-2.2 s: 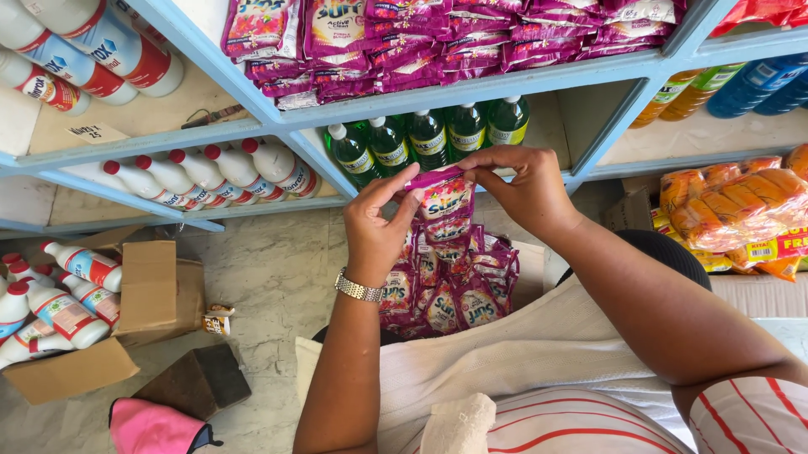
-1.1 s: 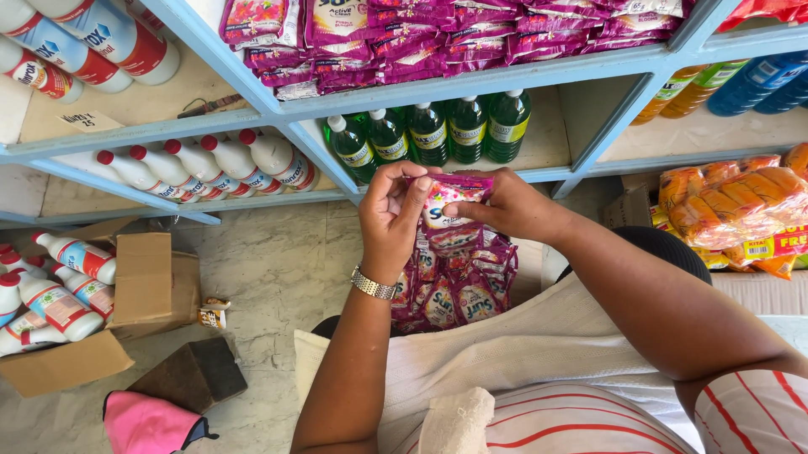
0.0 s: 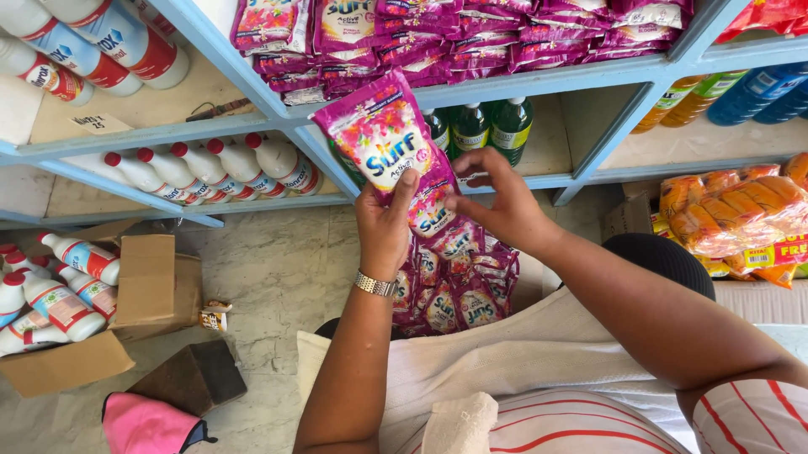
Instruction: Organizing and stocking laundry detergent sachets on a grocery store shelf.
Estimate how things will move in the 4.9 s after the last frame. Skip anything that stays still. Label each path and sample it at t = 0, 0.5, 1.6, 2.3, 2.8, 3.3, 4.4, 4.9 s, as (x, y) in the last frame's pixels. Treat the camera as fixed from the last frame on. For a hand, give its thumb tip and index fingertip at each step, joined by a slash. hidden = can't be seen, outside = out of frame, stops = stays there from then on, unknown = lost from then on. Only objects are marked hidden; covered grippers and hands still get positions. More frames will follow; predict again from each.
strip of purple Surf detergent sachets: (404, 170) (398, 160) (462, 194) (440, 198) (465, 201) (451, 199) (458, 204) (457, 208)
left hand: (409, 177)/(409, 165) (401, 173)/(408, 161) (431, 195)/(413, 178) (430, 191)/(416, 154) (442, 198)/(425, 158) (433, 192)/(420, 163) (432, 190)/(426, 174) (434, 187)/(425, 178)
right hand: (448, 209)/(453, 171) (441, 212)/(436, 198) (488, 166)/(475, 159) (472, 179)/(471, 153) (474, 183)/(464, 150) (477, 178)/(472, 151) (480, 174)/(474, 143) (451, 225)/(440, 178)

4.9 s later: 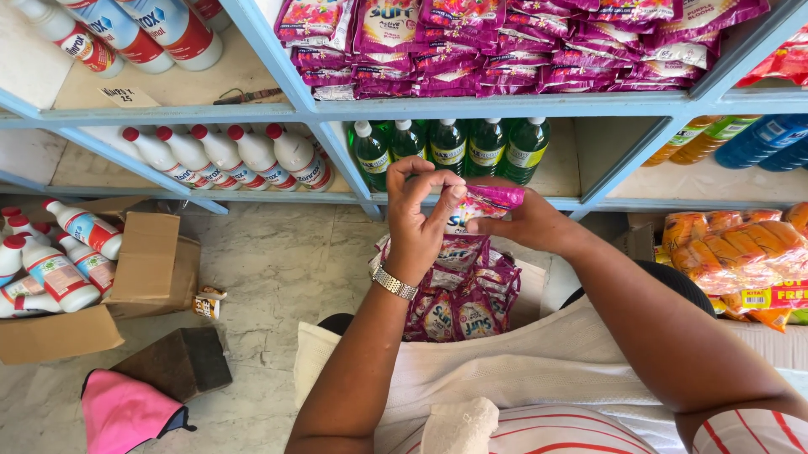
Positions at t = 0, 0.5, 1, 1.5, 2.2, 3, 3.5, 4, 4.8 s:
strip of purple Surf detergent sachets: (480, 212) (509, 195) (561, 249) (474, 248) (499, 202) (449, 180) (448, 220) (418, 203) outside
left hand: (462, 188)/(453, 179) (435, 215)/(441, 245) (471, 228)/(479, 228) (364, 155)/(384, 150) (458, 180)/(475, 169) (430, 163)/(442, 152) (416, 184)/(442, 184) (384, 163)/(400, 160) outside
right hand: (471, 229)/(464, 182) (525, 165)/(509, 160) (612, 226)/(562, 227) (585, 254)/(549, 250) (505, 183)/(497, 170) (480, 217)/(476, 179) (466, 224)/(462, 195) (457, 250)/(443, 197) (404, 120)/(392, 77)

